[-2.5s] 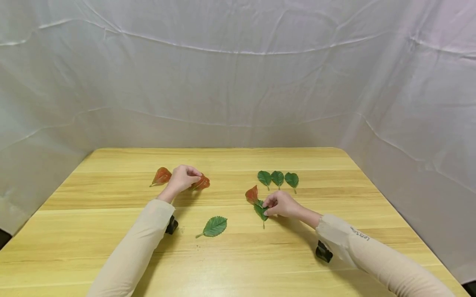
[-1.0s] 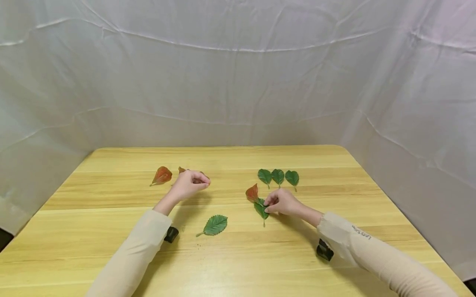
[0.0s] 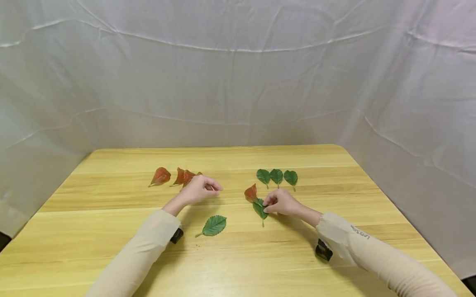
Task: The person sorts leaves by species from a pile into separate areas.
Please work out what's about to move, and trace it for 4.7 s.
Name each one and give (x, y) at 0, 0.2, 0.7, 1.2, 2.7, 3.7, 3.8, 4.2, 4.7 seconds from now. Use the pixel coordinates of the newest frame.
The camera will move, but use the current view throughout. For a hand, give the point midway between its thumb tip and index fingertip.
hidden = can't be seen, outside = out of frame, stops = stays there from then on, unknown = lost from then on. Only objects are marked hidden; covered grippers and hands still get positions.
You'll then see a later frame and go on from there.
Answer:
pointed red leaf: (251, 193) (251, 193) (251, 193) (251, 193) (241, 198) (237, 202) stops
left hand: (221, 192) (225, 191) (234, 189) (246, 185) (242, 196) (239, 199) stops
right hand: (265, 209) (265, 209) (266, 209) (265, 209) (265, 209) (262, 205) (259, 204) (241, 208) (222, 220)

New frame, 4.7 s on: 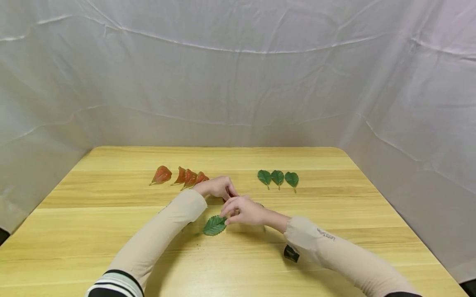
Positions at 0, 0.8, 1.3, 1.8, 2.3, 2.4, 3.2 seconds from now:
large green leaf: (215, 225) (215, 229) (219, 227) (238, 217) (258, 201) (261, 199) hidden
right hand: (223, 221) (219, 231) (224, 226) (240, 210) (262, 194) (267, 192) unknown

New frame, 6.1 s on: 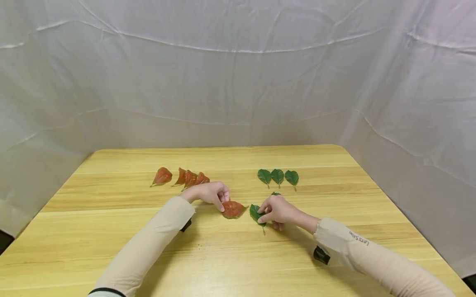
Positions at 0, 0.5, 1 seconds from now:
pointed red leaf: (233, 210) (222, 191) hidden
left hand: (227, 206) (221, 186) unknown

